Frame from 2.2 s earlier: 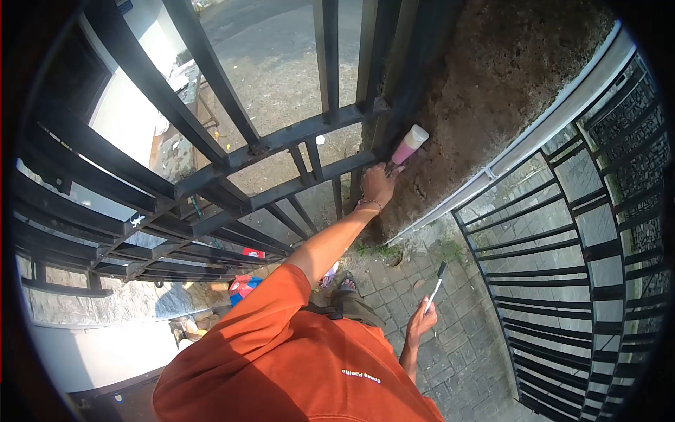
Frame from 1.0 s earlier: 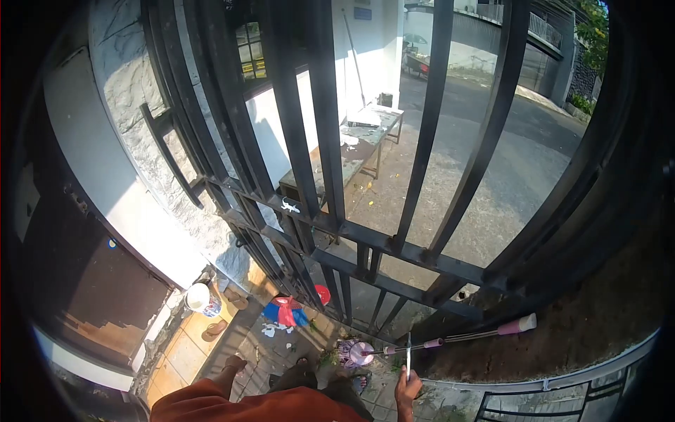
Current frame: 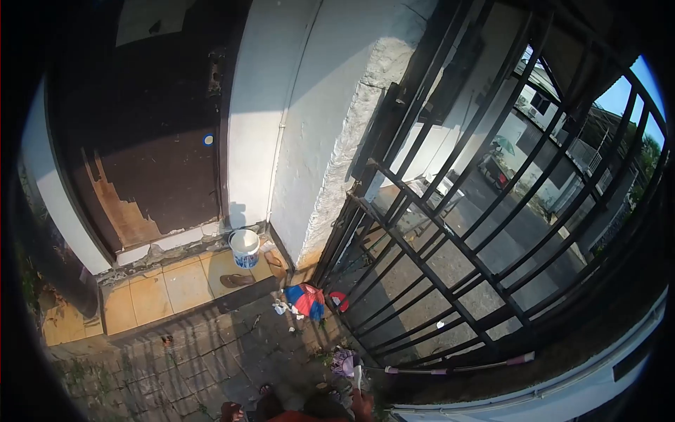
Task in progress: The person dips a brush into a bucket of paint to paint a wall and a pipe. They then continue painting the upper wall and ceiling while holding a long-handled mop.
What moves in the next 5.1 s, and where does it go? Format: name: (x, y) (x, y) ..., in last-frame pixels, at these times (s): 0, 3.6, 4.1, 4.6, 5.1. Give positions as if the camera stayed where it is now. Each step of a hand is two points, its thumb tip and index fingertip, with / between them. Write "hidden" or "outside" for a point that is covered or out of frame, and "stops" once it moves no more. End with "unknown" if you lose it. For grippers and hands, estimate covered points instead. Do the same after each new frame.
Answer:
white-handled paintbrush: (358, 375) (350, 398) (269, 276) (242, 244) (242, 248)
right hand: (355, 388)/(350, 395) (345, 409)/(343, 411) (271, 282)/(272, 290) (246, 245)/(248, 246) (244, 243)/(246, 246)

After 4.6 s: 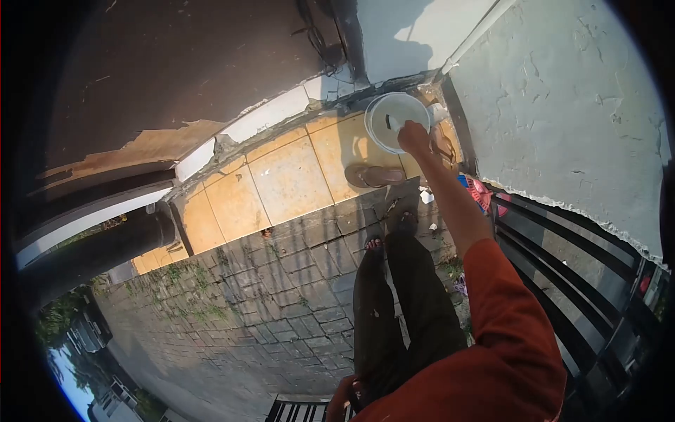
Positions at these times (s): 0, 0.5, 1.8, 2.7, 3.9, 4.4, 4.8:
white-handled paintbrush: (393, 126) (391, 123) hidden (418, 142) hidden hidden hidden
left hand: (360, 383)/(363, 382) (380, 377)/(379, 377) (380, 378)/(378, 379) (388, 377)/(379, 380) unknown
right hand: (402, 131)/(405, 131) (395, 115)/(398, 119) (423, 123)/(424, 124) (441, 164)/(434, 159) unknown

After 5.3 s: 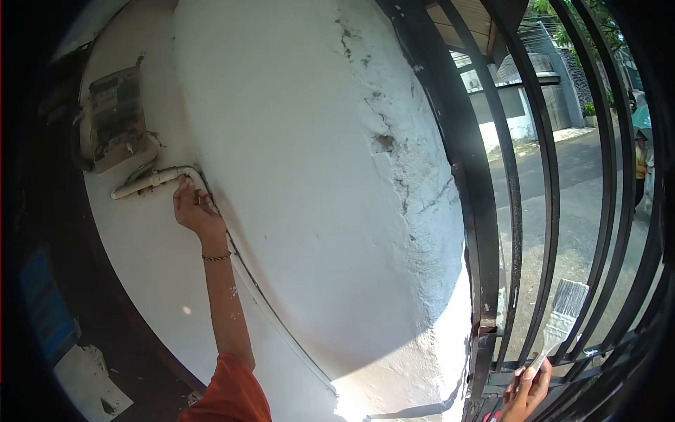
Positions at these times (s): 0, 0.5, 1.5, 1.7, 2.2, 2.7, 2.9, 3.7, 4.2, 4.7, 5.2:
white-handled paintbrush: (558, 327) (543, 192) outside outside outside outside outside outside outside outside outside
left hand: (188, 184)/(188, 185) (191, 188)/(191, 185) (186, 196)/(185, 196) (189, 195)/(187, 195) (191, 197)/(187, 195) (191, 199)/(189, 202) (193, 199)/(193, 198) (194, 201)/(194, 202) (193, 197)/(191, 198) (192, 199)/(182, 189) (197, 192)/(194, 179)
right hand: (529, 369)/(534, 359) (556, 253)/(557, 224) outside outside unknown

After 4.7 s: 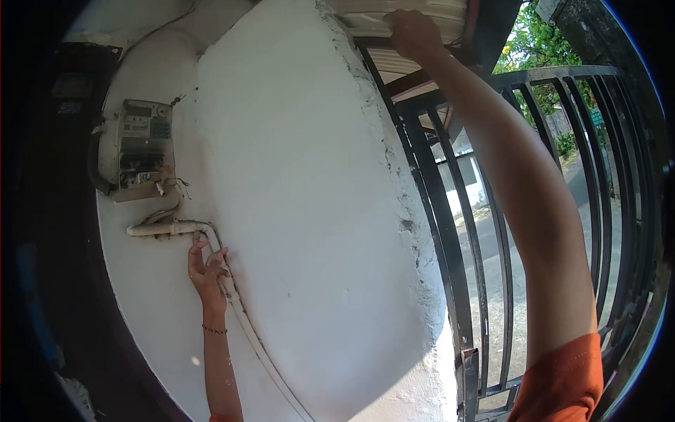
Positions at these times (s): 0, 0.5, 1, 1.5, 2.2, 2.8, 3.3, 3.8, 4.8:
white-handled paintbrush: (367, 21) (409, 87) (409, 83) (409, 80) (372, 55) (408, 98) (414, 91) (403, 61) (356, 17)
left hand: (218, 254)/(206, 243) (208, 250)/(202, 237) (265, 250)/(263, 243) (213, 254)/(208, 245) (211, 234)/(197, 224) (203, 222)/(203, 229) (206, 218)/(206, 226) (204, 221)/(205, 229) (207, 222)/(200, 228)
right hand: (399, 27)/(390, 20) (442, 87)/(427, 77) (405, 45)/(407, 41) (435, 85)/(428, 76) (388, 43)/(385, 41) (443, 101)/(430, 93) (446, 77)/(435, 74) (448, 60)/(441, 56) (378, 31)/(375, 29)

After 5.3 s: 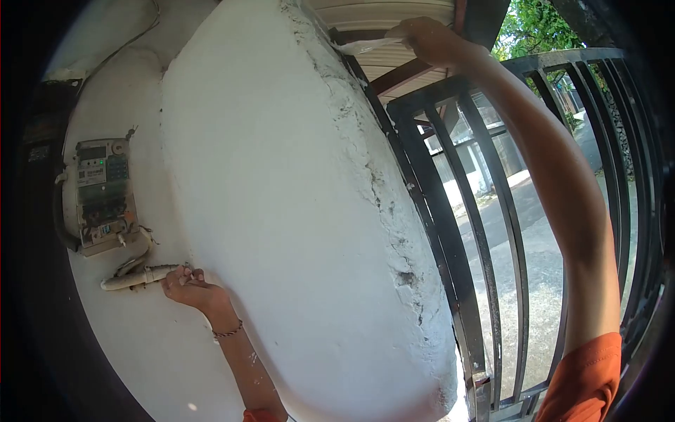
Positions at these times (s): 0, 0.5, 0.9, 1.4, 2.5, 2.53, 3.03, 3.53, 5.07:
white-handled paintbrush: (364, 45) (331, 4) (361, 16) (397, 34) (349, 30) (352, 32) (372, 41) hidden hidden
right hand: (405, 38)/(391, 31) outside (337, 2)/outside (407, 34)/(400, 28) (374, 30)/(377, 25) (377, 32)/(379, 28) (401, 19)/(390, 17) outside unknown

